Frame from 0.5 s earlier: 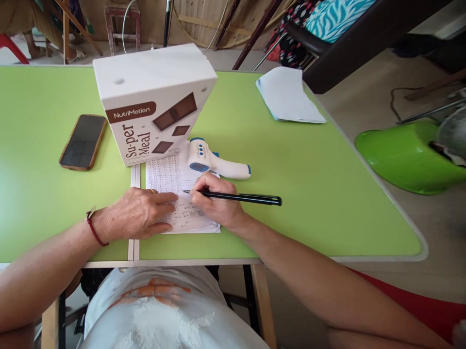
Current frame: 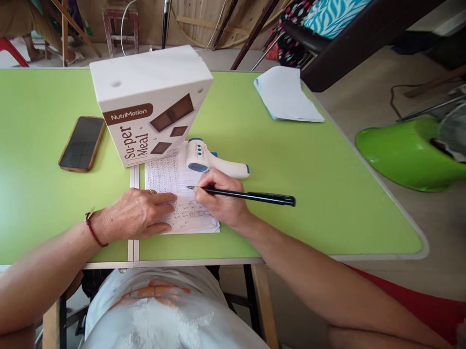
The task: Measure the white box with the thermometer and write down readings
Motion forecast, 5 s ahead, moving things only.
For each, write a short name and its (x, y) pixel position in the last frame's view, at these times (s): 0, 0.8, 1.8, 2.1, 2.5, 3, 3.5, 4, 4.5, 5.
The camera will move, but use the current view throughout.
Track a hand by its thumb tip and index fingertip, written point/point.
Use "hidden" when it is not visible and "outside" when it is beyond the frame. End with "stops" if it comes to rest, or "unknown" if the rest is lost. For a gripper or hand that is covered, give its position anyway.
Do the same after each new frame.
white NutriMotion box: (151, 111) (149, 110) (170, 138) (179, 146) (179, 148) (180, 148) (180, 149) (182, 148) (153, 117) (154, 117)
white and blue infrared thermometer: (210, 161) (210, 161) (229, 174) (219, 172) (211, 171) (212, 173) (210, 177) (212, 176) (235, 131) (206, 161)
black pen: (242, 195) (195, 195) (181, 201) stops
left hand: (169, 223)/(166, 215) (142, 160)/(110, 118) (154, 167)/(142, 153) (161, 175)/(144, 157) (164, 178)/(147, 159) (165, 181)/(147, 160) (164, 182)/(148, 157) (166, 180)/(148, 156) (142, 161)/(121, 135) unknown
right hand: (196, 188)/(202, 194) (221, 188)/(208, 189) (210, 207)/(212, 195) (204, 199)/(202, 194) (199, 196)/(193, 194) (198, 198)/(190, 194) (192, 208)/(192, 195) (191, 213)/(189, 192) (215, 165)/(217, 140) (209, 171)/(204, 154)

